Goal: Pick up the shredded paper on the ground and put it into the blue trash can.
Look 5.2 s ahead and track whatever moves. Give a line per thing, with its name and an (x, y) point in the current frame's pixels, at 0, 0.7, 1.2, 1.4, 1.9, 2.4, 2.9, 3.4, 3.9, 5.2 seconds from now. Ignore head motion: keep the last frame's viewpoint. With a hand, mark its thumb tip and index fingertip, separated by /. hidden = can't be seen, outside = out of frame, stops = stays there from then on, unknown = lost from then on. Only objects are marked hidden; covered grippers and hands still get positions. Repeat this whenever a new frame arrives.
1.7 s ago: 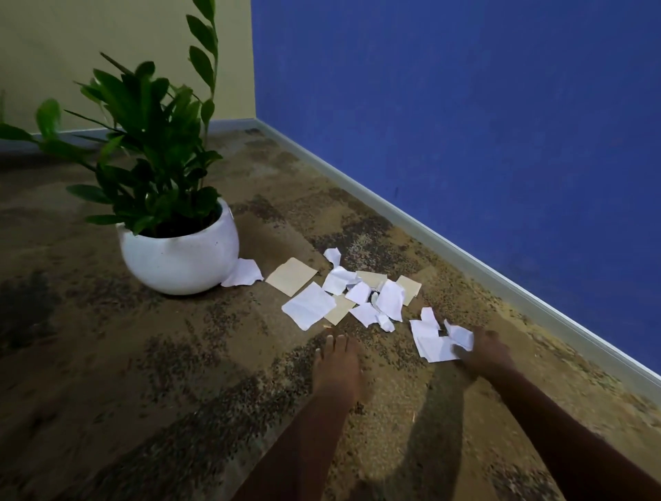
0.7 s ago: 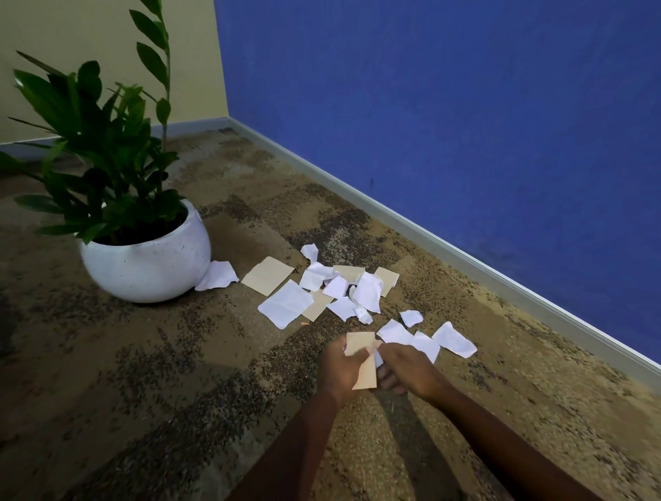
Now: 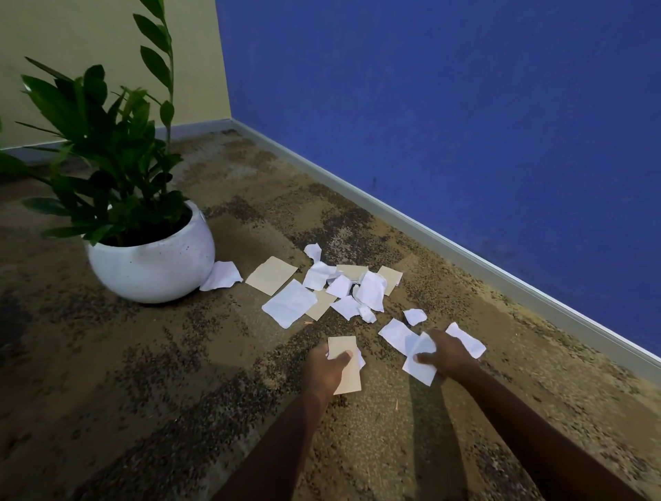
tan paper rectangle: (344, 364) (344, 366) (340, 365) (333, 364) (299, 323) (24, 230) outside outside stops
bunch of white paper pieces: (420, 356) (447, 339) (383, 349) (369, 346) (313, 307) outside hidden hidden hidden hidden
left hand: (345, 354)/(339, 352) (346, 356)/(340, 353) (341, 357)/(336, 356) (332, 356)/(327, 353) (286, 313)/(276, 310) outside outside (83, 248)/(78, 234) (273, 289)/(270, 269) (346, 332)/(332, 307)
right hand: (410, 354)/(423, 330) (445, 336)/(459, 327) (379, 351)/(388, 333) (364, 351)/(376, 334) (311, 304)/(316, 294) outside/(20, 223) outside (110, 272)/(113, 259) (300, 281)/(307, 264) (404, 322)/(411, 305)

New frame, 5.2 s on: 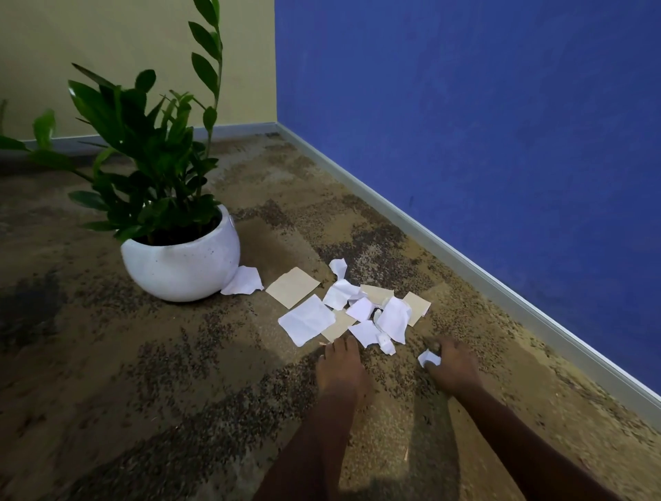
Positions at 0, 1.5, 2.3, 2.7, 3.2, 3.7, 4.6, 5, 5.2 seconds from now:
creased white paper piece: (393, 318) (329, 337) (312, 336) (298, 340) (289, 337) (164, 255) hidden hidden hidden
bunch of white paper scraps: (372, 336) (372, 336) (390, 325) (384, 355) (362, 342) (210, 279) outside outside outside
left hand: (359, 362)/(348, 331) (330, 335)/(332, 331) (301, 334)/(292, 331) (285, 339)/(280, 344) (278, 338)/(271, 345) (131, 252)/(131, 245) outside outside (130, 288)/(134, 269)
right hand: (425, 359)/(434, 339) (333, 356)/(317, 330) (386, 327)/(384, 316) (358, 360)/(376, 362) (353, 346)/(364, 326) (180, 269)/(187, 263) outside (8, 277)/outside (187, 283)/(185, 294)

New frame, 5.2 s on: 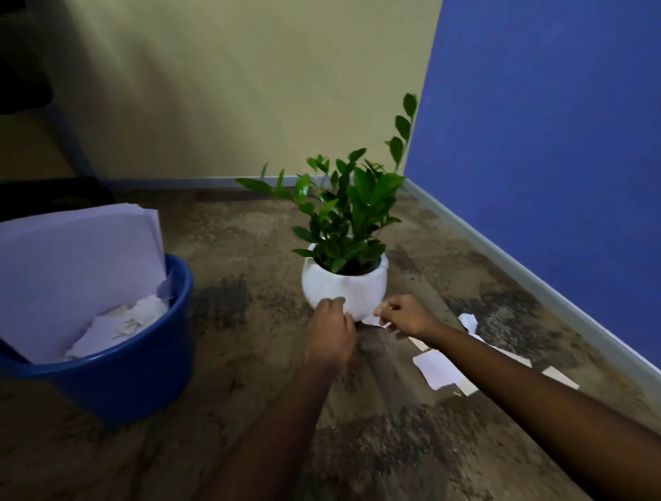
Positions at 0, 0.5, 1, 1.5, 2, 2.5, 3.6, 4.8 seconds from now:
small tan paper piece: (467, 386) (467, 386) (467, 386) (467, 386) (466, 386) (470, 369) (458, 374) (461, 361)
left hand: (344, 307)/(341, 293) (403, 367)/(395, 349) (401, 374)/(396, 366) (422, 388)/(417, 366) (429, 389)/(432, 351) (433, 382)/(434, 353) (433, 370)/(439, 346) (459, 368)/(472, 372)
right hand: (376, 313)/(377, 321) (433, 375)/(461, 361) (451, 380)/(461, 370) (462, 406)/(451, 408) (467, 394)/(469, 364) (481, 383)/(463, 363) (461, 384)/(460, 379) (456, 367)/(467, 354)

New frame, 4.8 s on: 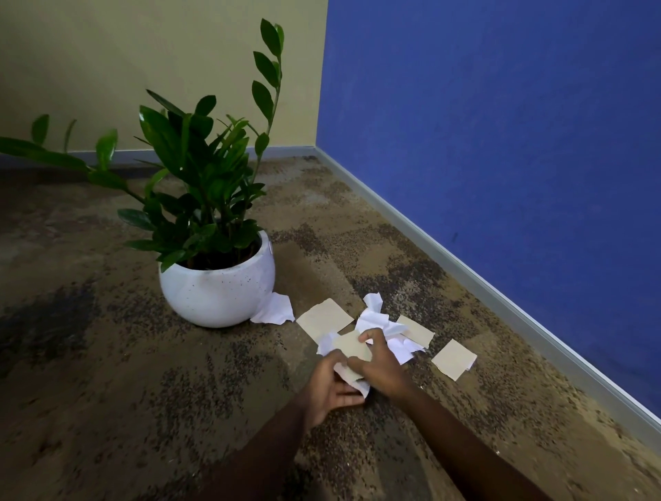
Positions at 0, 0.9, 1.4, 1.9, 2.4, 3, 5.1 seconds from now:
large white paper square: (340, 362) (340, 380) (344, 378) (340, 370) (347, 379) (341, 371) outside
small tan paper piece: (353, 349) (351, 370) (356, 372) (346, 370) (346, 373) (335, 363) hidden
narrow tan paper piece: (415, 332) (413, 324) (381, 347) (369, 401) hidden hidden hidden
small tan paper square: (453, 359) (453, 359) (453, 359) (453, 359) (451, 359) (434, 352) outside
left hand: (348, 360)/(362, 362) (351, 372)/(331, 372) (354, 375)/(336, 374) (371, 383)/(372, 376) (362, 393)/(350, 382) (357, 384)/(338, 373) (21, 285)/(61, 268)
right hand: (345, 358)/(357, 341) (389, 353)/(408, 322) (394, 353)/(391, 345) (380, 400)/(357, 386) (449, 365)/(457, 347) (419, 361)/(450, 353) unknown

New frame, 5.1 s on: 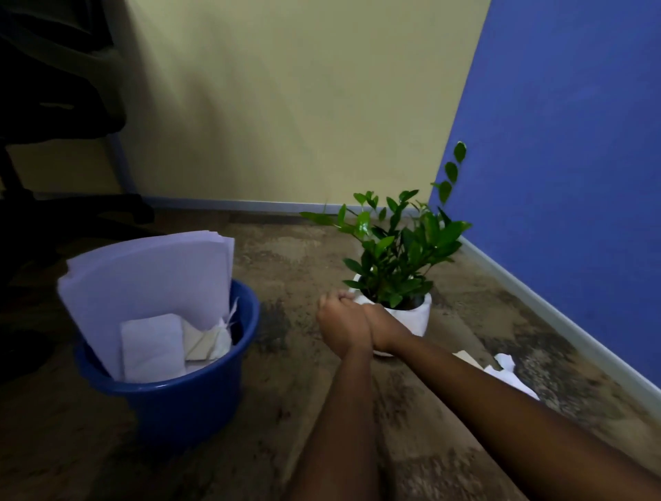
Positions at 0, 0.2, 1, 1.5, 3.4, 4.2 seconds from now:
torn white paper piece: hidden hidden (427, 348) (434, 370) (435, 383) (445, 360)
white paper strip: (556, 412) (556, 412) (556, 412) (556, 412) (533, 425) (463, 390)
left hand: (339, 303)/(352, 295) (404, 328)/(406, 327) (439, 397)/(417, 376) (430, 360)/(406, 351) (448, 400)/(435, 382) (469, 369)/(455, 365)

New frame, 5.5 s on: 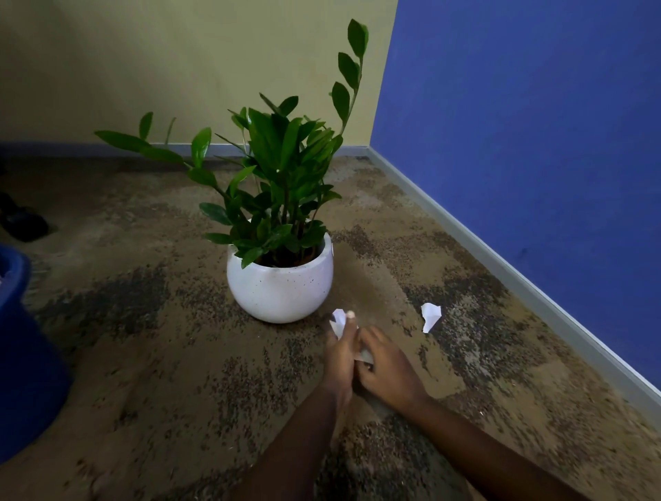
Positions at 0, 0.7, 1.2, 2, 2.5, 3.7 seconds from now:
large tan paper square: (362, 353) (362, 346) (352, 340) (187, 311) outside hidden
torn white paper piece: (339, 321) (347, 313) (338, 305) (154, 269) outside hidden
small pointed white scrap: (431, 315) (431, 315) (389, 332) hidden hidden hidden
left hand: (350, 317)/(355, 324) (349, 345)/(338, 326) (340, 335)/(332, 318) (153, 304)/(156, 283) outside unknown
right hand: (354, 355)/(349, 345) (415, 331)/(423, 318) (390, 333)/(398, 338) (161, 298)/(157, 297) outside unknown

